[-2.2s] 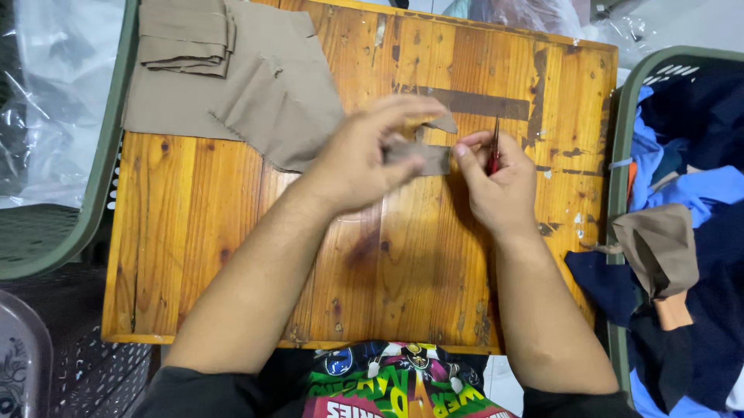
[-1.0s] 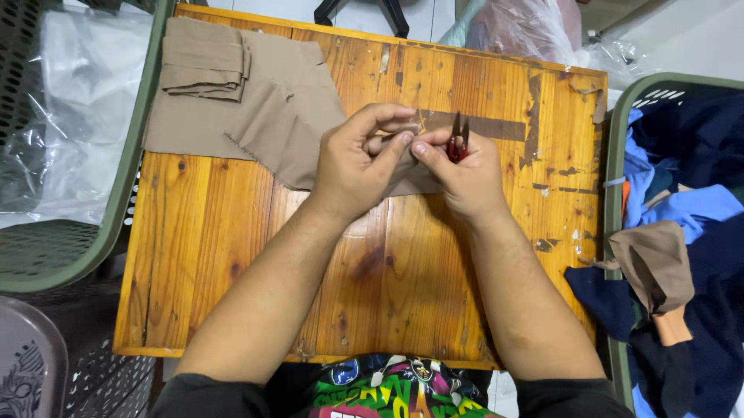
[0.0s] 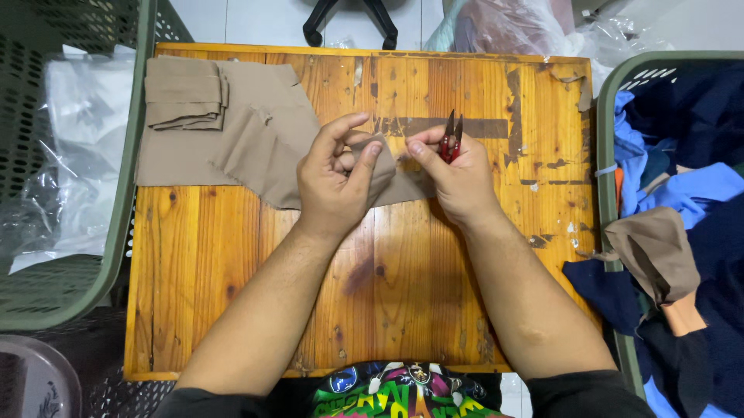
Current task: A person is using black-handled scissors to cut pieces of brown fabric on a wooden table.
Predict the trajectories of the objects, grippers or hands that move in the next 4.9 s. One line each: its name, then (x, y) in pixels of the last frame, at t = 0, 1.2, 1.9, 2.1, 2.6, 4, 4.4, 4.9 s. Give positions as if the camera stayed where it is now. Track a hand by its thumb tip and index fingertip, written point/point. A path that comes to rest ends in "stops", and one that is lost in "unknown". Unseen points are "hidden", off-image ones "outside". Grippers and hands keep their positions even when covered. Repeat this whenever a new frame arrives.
red-handled thread snips: (450, 139) (458, 142) (455, 149) (462, 153) (438, 196) (439, 206) stops
long brown fabric strip: (331, 171) (332, 157) (334, 150) (327, 156) (335, 152) (342, 154) stops
left hand: (373, 144)/(363, 115) (402, 177)/(375, 155) (408, 196)/(405, 172) (396, 186)/(389, 165) (405, 197)/(386, 146) (408, 210)/(396, 156) (413, 213)/(403, 159) (415, 218)/(407, 162)
right hand: (412, 141)/(412, 136) (414, 151)/(408, 120) (417, 151)/(416, 116) (497, 132)/(440, 122) (433, 205)/(431, 181) (430, 214)/(433, 193) (431, 212)/(436, 191) (441, 204)/(443, 194)

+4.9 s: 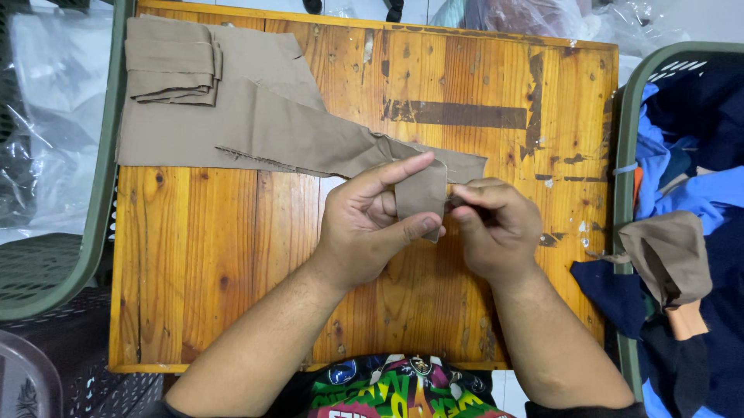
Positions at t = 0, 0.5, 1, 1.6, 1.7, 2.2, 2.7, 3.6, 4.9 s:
red-handled thread snips: (460, 204) (459, 203) (459, 203) (450, 203) (451, 202) (451, 203) (451, 198) (514, 196) (484, 198)
left hand: (433, 223)/(426, 161) (436, 223)/(429, 163) (441, 230)/(436, 169) (439, 215)/(426, 169) (438, 216)/(428, 172) (440, 214)/(426, 171) (415, 200)/(416, 169) (443, 216)/(442, 180) (437, 200)/(437, 178)
right hand: (458, 206)/(460, 195) (454, 215)/(460, 189) (455, 208)/(458, 194) (458, 212)/(454, 195) (455, 211)/(453, 194) (455, 215)/(450, 203) (457, 202)/(450, 189) (469, 192)/(463, 184) (439, 194)/(442, 195)

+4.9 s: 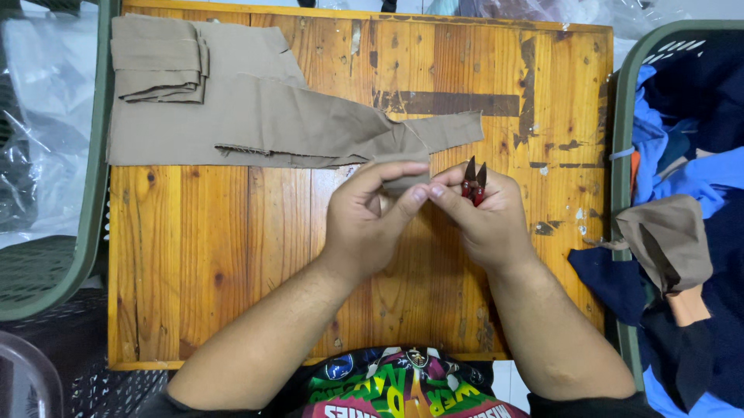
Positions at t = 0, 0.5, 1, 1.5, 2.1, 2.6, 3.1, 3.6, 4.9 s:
red-handled thread snips: (473, 185) (425, 191) (423, 191) (424, 194) (428, 191) (433, 191) (434, 190) (439, 189) (442, 189)
long brown fabric strip: (352, 132) (343, 132) (346, 133) (347, 135) (349, 137) (353, 140) (356, 140) (358, 142) (366, 141)
left hand: (424, 188)/(423, 166) (397, 180)/(378, 141) (409, 186)/(391, 144) (410, 192)/(393, 148) (414, 197)/(395, 149) (423, 201)/(407, 152) (424, 204)/(408, 155) (432, 211)/(421, 165) (440, 214)/(429, 170)
right hand: (427, 183)/(431, 183) (440, 190)/(415, 192) (434, 193)/(416, 207) (434, 195)/(417, 210) (442, 193)/(421, 201) (447, 194)/(428, 204) (448, 192)/(432, 209) (456, 192)/(436, 202) (460, 192)/(437, 202)

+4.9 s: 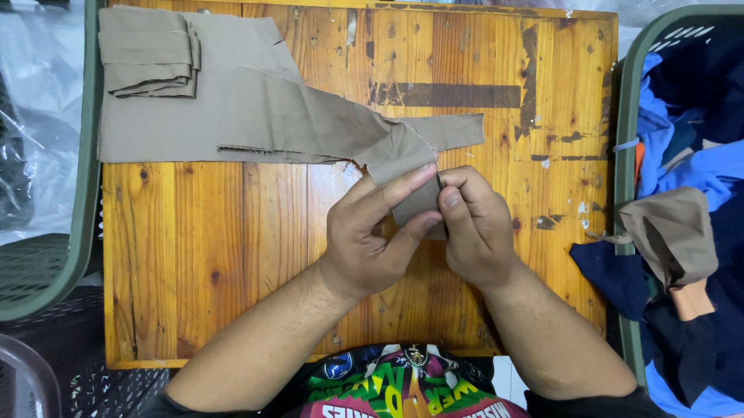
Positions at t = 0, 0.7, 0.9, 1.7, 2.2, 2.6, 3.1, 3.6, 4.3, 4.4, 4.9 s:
red-handled thread snips: (441, 185) (443, 185) (442, 185) (438, 184) (446, 184) (447, 183) (449, 180) (451, 179) (454, 177) (453, 177) (442, 184)
long brown fabric strip: (360, 136) (364, 137) (365, 137) (363, 134) (369, 137) stops
left hand: (437, 211)/(426, 166) (440, 213)/(430, 170) (440, 214)/(429, 169) (434, 214)/(414, 156) (446, 222)/(431, 162) (450, 221)/(435, 163) (446, 219)/(432, 162) (453, 223)/(441, 166) (451, 222)/(437, 165) (449, 222)/(436, 165) (441, 214)/(422, 155)
right hand: (458, 188)/(435, 198) (461, 188)/(436, 198) (462, 186)/(439, 199) (451, 185)/(430, 196) (466, 185)/(440, 198) (464, 186)/(439, 199) (469, 185)/(442, 196) (472, 185)/(445, 196) (475, 181)/(447, 192) (473, 181)/(442, 192) (461, 186)/(434, 199)

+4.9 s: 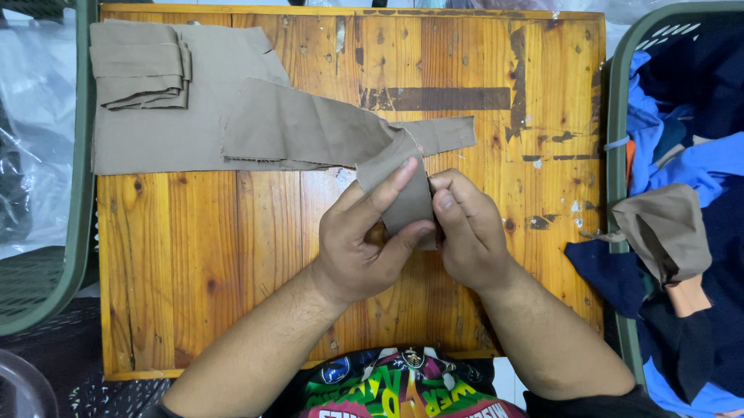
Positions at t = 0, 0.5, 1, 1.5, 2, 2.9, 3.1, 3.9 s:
long brown fabric strip: (360, 142) (360, 143) (363, 142) (368, 143) (370, 142) (375, 144) stops
left hand: (430, 219)/(408, 161) (434, 222)/(413, 163) (437, 221)/(416, 163) (438, 226)/(423, 170) (443, 226)/(428, 169) (444, 229)/(429, 172) (439, 229)/(427, 173) (448, 232)/(431, 165)
right hand: (451, 190)/(425, 203) (449, 195)/(426, 213) (455, 189)/(427, 203) (460, 189)/(436, 205) (466, 186)/(439, 205) (462, 188)/(435, 204) (464, 187)/(435, 202) (455, 184)/(428, 196)

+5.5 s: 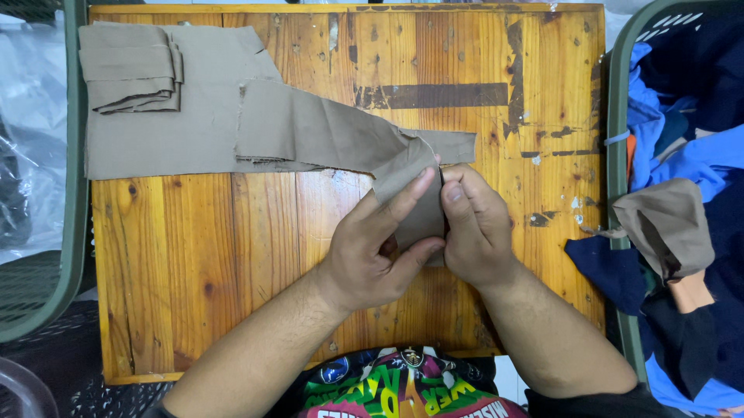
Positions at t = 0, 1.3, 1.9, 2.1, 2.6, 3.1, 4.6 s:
red-handled thread snips: (443, 179) (445, 175) (462, 194) (469, 181) (446, 192) (434, 198) (426, 203)
long brown fabric strip: (372, 147) (372, 148) (373, 147) (372, 147) (346, 141) (336, 136) (337, 133)
left hand: (447, 236)/(431, 169) (446, 233)/(441, 172) (446, 233)/(436, 168) (445, 233)/(439, 168) (388, 190)/(375, 136) (395, 198)/(374, 137) (395, 202)/(379, 140)
right hand: (456, 179)/(428, 195) (458, 178)/(431, 193) (463, 172)/(440, 182) (434, 185)/(436, 183) (410, 198)/(417, 197) (417, 205)/(418, 182) (410, 203)/(409, 187)

